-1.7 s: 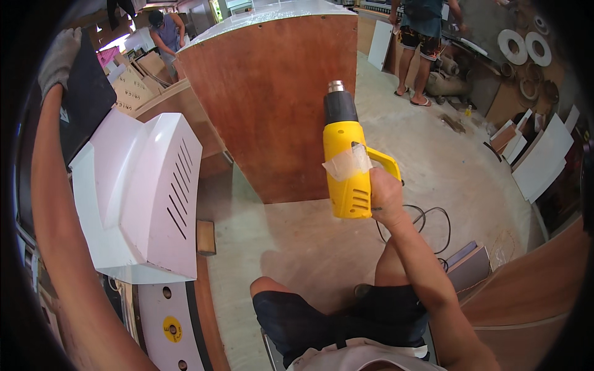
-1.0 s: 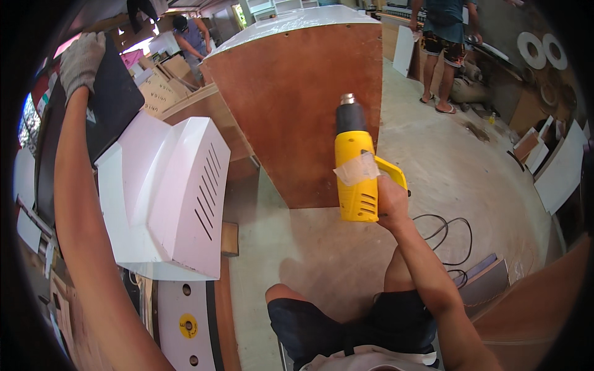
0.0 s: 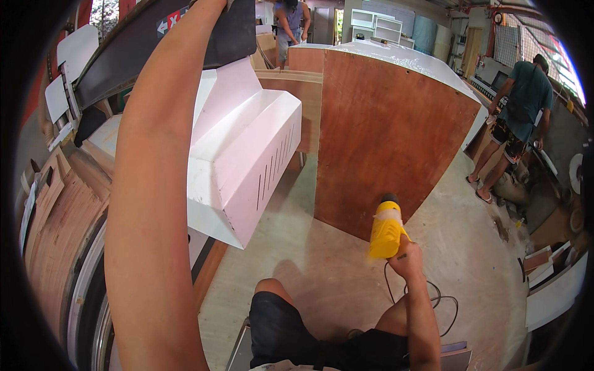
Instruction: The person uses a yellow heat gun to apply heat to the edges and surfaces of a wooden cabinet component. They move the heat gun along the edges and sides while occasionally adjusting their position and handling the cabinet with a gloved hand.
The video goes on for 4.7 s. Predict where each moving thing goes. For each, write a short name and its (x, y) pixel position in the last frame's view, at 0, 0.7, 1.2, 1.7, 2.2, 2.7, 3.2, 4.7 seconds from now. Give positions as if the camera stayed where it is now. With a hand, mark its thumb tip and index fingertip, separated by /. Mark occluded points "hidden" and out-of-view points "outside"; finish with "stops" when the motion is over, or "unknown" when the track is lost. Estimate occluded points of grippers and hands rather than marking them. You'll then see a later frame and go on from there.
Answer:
yellow heat gun: (387, 227) (395, 239) (397, 215) (397, 210) (405, 213) (387, 240) (385, 222) (384, 218)
right hand: (389, 250)/(397, 240) (397, 255)/(404, 249) (390, 246)/(400, 234) (384, 244)/(396, 230) (396, 238)/(407, 229) (395, 255)/(399, 251) (392, 251)/(397, 243) (381, 247)/(392, 235)

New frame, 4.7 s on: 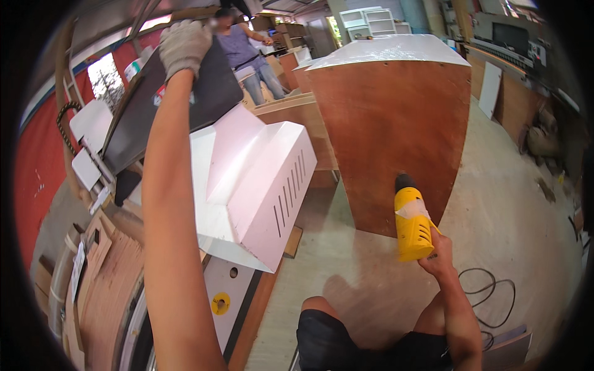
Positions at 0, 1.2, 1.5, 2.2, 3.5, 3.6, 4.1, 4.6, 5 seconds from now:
yellow heat gun: (412, 217) (428, 234) (432, 231) (416, 247) (411, 281) (409, 280) (408, 281) (413, 282) (417, 283)
right hand: (415, 247)/(424, 233) (431, 250)/(438, 244) (431, 251)/(434, 245) (417, 270)/(414, 258) (431, 293)/(427, 283) (430, 293)/(425, 283) (430, 293)/(424, 283) (434, 295)/(430, 284) (437, 294)/(433, 280)

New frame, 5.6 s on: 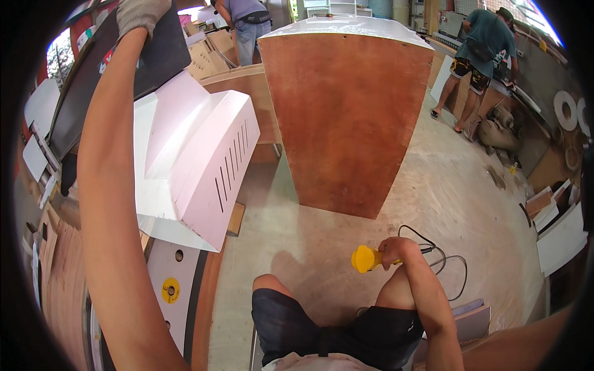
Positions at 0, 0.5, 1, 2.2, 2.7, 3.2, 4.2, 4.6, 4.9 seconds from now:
yellow heat gun: (367, 259) (363, 258) (363, 260) (356, 235) (366, 239) (365, 243) (380, 203) (374, 200) (373, 181)
right hand: (388, 270)/(382, 256) (385, 270)/(380, 255) (385, 271)/(382, 260) (369, 254)/(362, 250) (376, 254)/(374, 250) (372, 257)/(369, 250) (390, 240)/(395, 227) (386, 235)/(390, 216) (384, 228)/(389, 204)

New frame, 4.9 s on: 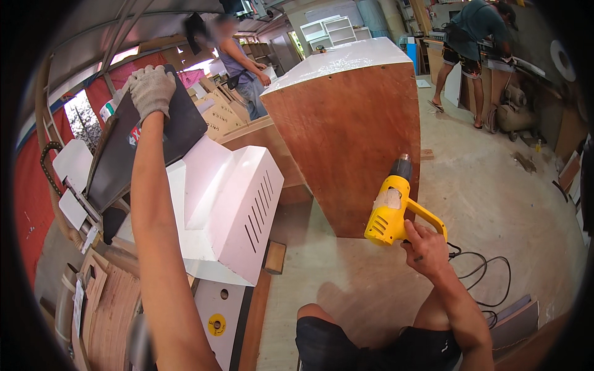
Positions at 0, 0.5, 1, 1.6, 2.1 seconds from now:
yellow heat gun: (390, 205) (388, 218) (379, 204) (354, 218) (356, 231)
right hand: (408, 247)/(408, 224) (399, 252)/(403, 237) (399, 250)/(401, 226) (377, 260)/(377, 238) (377, 265)/(376, 243)

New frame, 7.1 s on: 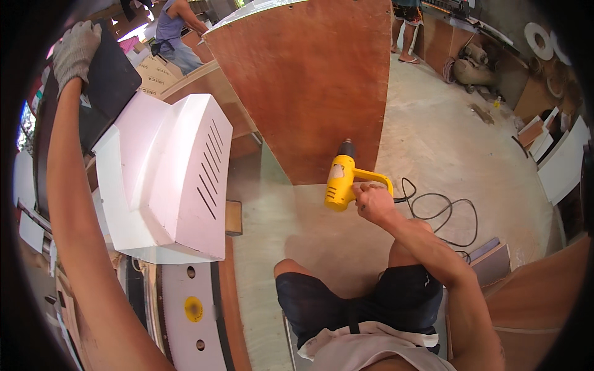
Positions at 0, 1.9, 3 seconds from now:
yellow heat gun: (342, 178) (303, 175) (370, 179)
right hand: (361, 203)/(358, 192) (329, 203)/(324, 187) (391, 199)/(388, 190)

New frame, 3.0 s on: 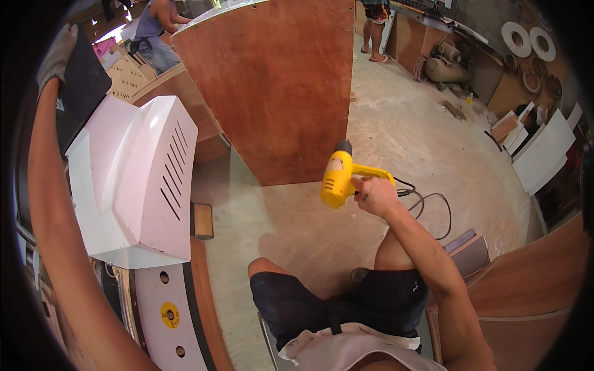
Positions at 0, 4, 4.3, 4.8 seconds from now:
yellow heat gun: (339, 175) (361, 172) (352, 164) (327, 186)
right hand: (360, 195)/(358, 186) (392, 194)/(382, 179) (388, 183)/(375, 170) (363, 200)/(349, 190)

